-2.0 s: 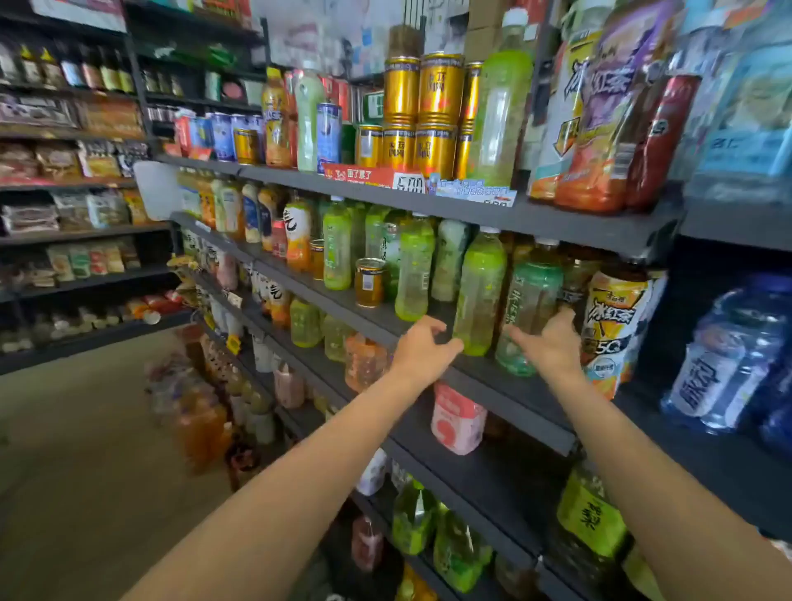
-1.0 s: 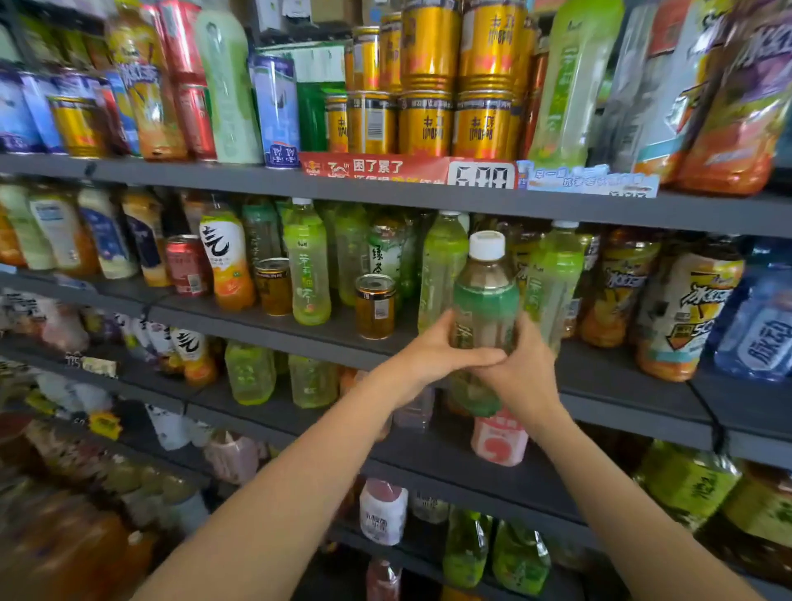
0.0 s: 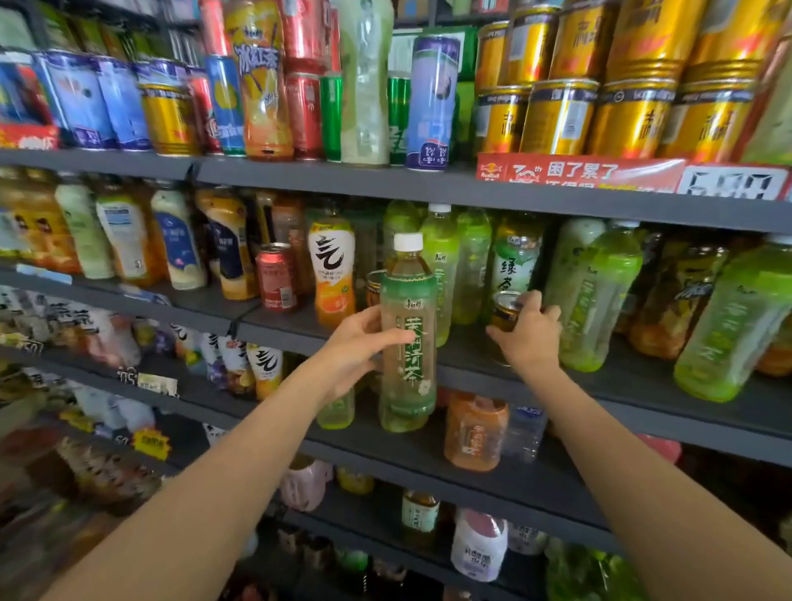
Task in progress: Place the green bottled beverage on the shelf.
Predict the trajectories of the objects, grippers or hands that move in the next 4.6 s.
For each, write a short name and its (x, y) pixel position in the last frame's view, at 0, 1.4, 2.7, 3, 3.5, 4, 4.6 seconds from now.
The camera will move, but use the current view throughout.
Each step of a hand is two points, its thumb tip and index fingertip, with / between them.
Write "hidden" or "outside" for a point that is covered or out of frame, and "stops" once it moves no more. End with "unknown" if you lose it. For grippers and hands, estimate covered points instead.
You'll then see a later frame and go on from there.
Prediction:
green jasmine tea bottle with white cap: (407, 335) (272, 298) (303, 257) (308, 261) (304, 254) (284, 264) (284, 264)
red soda can: (277, 275) (277, 275) (277, 275) (277, 275) (275, 277) (277, 271) (190, 242)
left hand: (416, 335)/(417, 310) (273, 303)/(281, 281) (296, 269)/(297, 253) (269, 277)/(285, 246) (250, 273)/(273, 245) (281, 267)/(258, 247) (174, 231)/(203, 225)
right hand: (485, 328)/(520, 304) (315, 267)/(364, 247) (280, 289)/(313, 275) (282, 289)/(318, 283) (286, 288)/(314, 280) (281, 272)/(298, 256) (154, 233)/(188, 202)

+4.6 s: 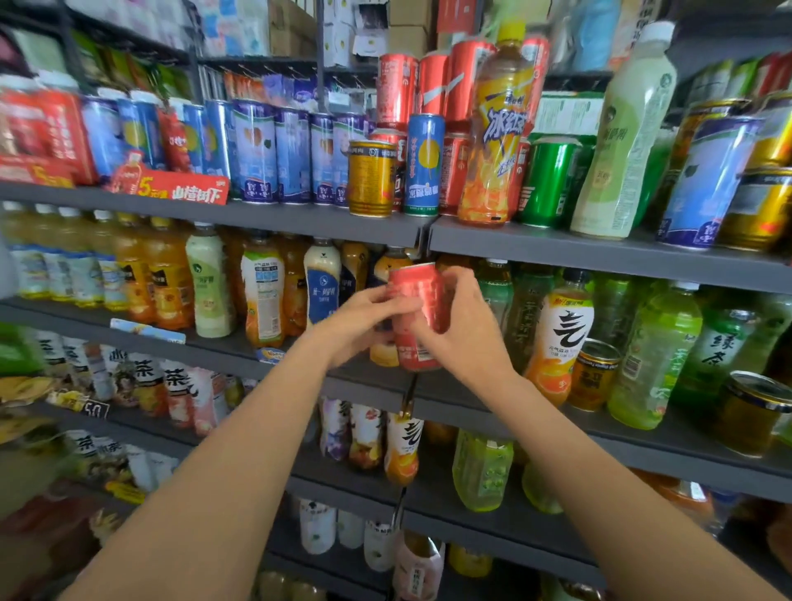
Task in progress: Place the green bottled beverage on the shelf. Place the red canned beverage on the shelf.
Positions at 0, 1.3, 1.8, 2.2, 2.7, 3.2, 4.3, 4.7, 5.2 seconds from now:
red soda can: (418, 316) (340, 150) (368, 166) (378, 167) (384, 155) (377, 168) stops
gold energy drink can: (371, 177) (370, 180) (409, 185) (415, 183) (417, 175) (676, 73) outside outside outside
left hand: (425, 309)/(424, 296) (337, 144)/(298, 98) (367, 157)/(342, 107) (379, 159)/(353, 116) (375, 135)/(355, 94) (638, 93)/(641, 33) outside outside outside
right hand: (403, 310)/(433, 274) (344, 174)/(386, 134) (382, 179)/(428, 135) (387, 176)/(441, 128) (389, 167)/(451, 111) (633, 93)/outside outside outside outside

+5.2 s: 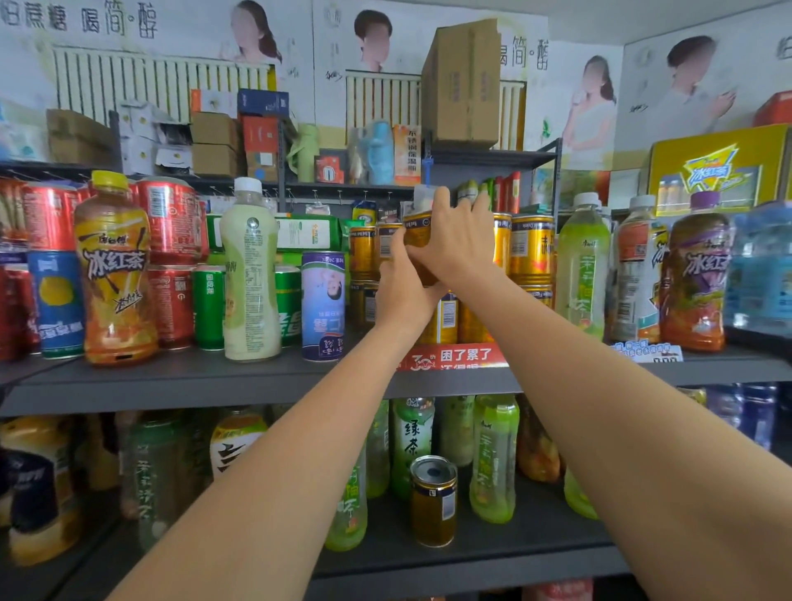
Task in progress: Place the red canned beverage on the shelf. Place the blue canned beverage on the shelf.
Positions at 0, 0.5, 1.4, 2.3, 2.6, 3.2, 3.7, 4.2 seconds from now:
light blue and purple almond drink can: (323, 306) (323, 306) (280, 271) outside outside outside outside outside
left hand: (453, 273)/(400, 222) (439, 272)/(409, 215) (252, 320)/(203, 252) outside outside outside outside outside
right hand: (397, 233)/(438, 197) (415, 222)/(446, 203) (244, 260)/(313, 210) outside outside outside outside (7, 295)/(32, 239)

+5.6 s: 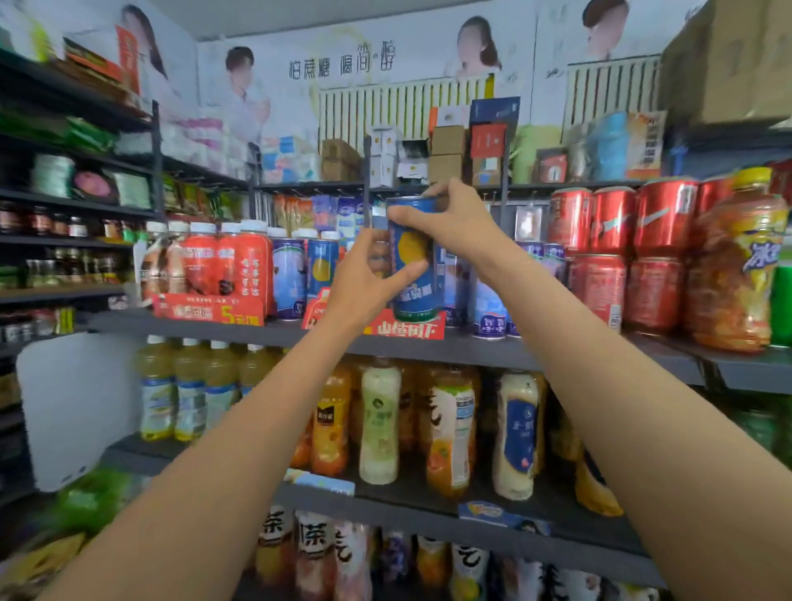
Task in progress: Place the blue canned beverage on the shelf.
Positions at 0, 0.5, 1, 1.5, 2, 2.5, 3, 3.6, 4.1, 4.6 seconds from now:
blue can with yellow circle: (413, 258) (351, 238) (344, 259) (346, 269) (347, 267) (350, 266) (343, 267) (324, 263) stops
left hand: (424, 261)/(399, 237) (363, 291)/(349, 260) (355, 299)/(359, 289) (351, 299)/(357, 290) (355, 294)/(358, 295) (390, 285)/(357, 268) (383, 284)/(362, 275) (360, 273)/(347, 258) (287, 280)/(295, 262) (301, 276)/(307, 256)
right hand: (387, 207)/(422, 199) (345, 197)/(381, 183) (354, 228)/(377, 227) (348, 243)/(376, 239) (357, 261)/(380, 243) (424, 283)/(415, 235) (392, 256)/(419, 244) (374, 221)/(396, 215) (302, 247)/(324, 240) (314, 233)/(327, 210)

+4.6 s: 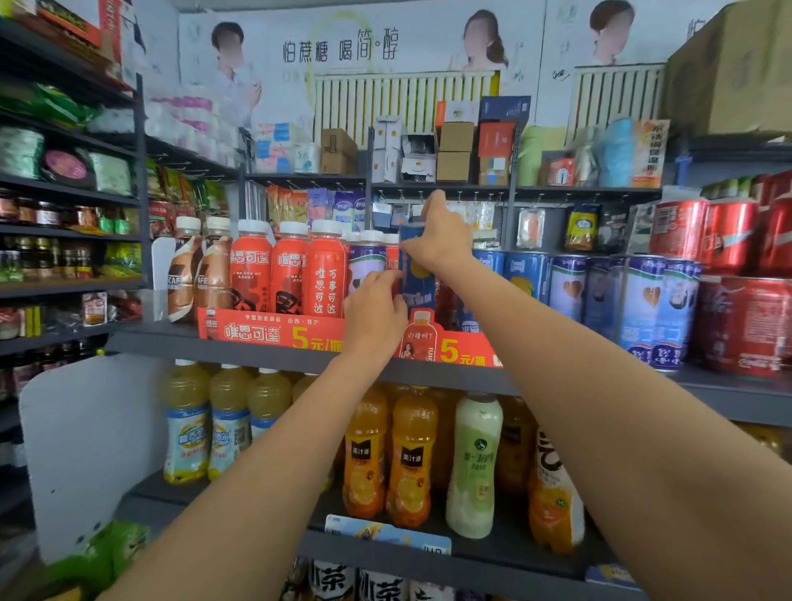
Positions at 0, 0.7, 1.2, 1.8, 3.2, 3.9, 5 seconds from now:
blue can with yellow circle: (418, 266) (520, 203) (529, 174) (496, 188) (453, 192) (492, 162) (437, 272)
left hand: (397, 292)/(399, 267) (468, 305)/(454, 293) (505, 267)/(453, 247) (494, 239)/(468, 236) (457, 231)/(434, 209) (491, 262)/(445, 235) (439, 304)/(418, 283)
right hand: (406, 240)/(424, 212) (482, 162)/(512, 152) (510, 128)/(543, 122) (470, 189)/(505, 146) (423, 223)/(436, 208) (478, 147)/(518, 120) (408, 274)/(444, 225)

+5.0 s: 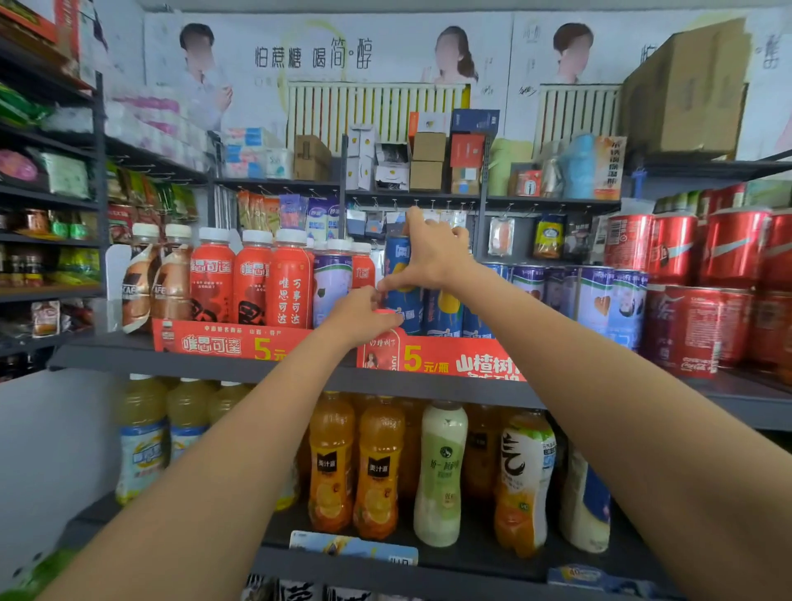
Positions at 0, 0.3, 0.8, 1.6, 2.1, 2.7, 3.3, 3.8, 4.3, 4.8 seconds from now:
light blue and purple almond drink can: (332, 285) (332, 285) (333, 302) (350, 271) (431, 203) (560, 281) (542, 319) (544, 336) (535, 324) (543, 348)
left hand: (405, 314)/(385, 293) (408, 318)/(392, 309) (321, 263)/(335, 260) (346, 276)/(330, 240) (429, 254)/(399, 233) (544, 332)/(511, 311) (528, 332)/(508, 334) (588, 302)/(564, 227) (554, 299)/(548, 254) (595, 300)/(580, 244)
right hand: (373, 284)/(409, 236) (377, 302)/(406, 239) (347, 242)/(363, 240) (341, 230)/(354, 210) (452, 156)/(465, 139) (535, 237)/(546, 225) (524, 269)/(536, 259) (594, 311)/(568, 263) (574, 309)/(560, 261) (615, 321)/(604, 261)

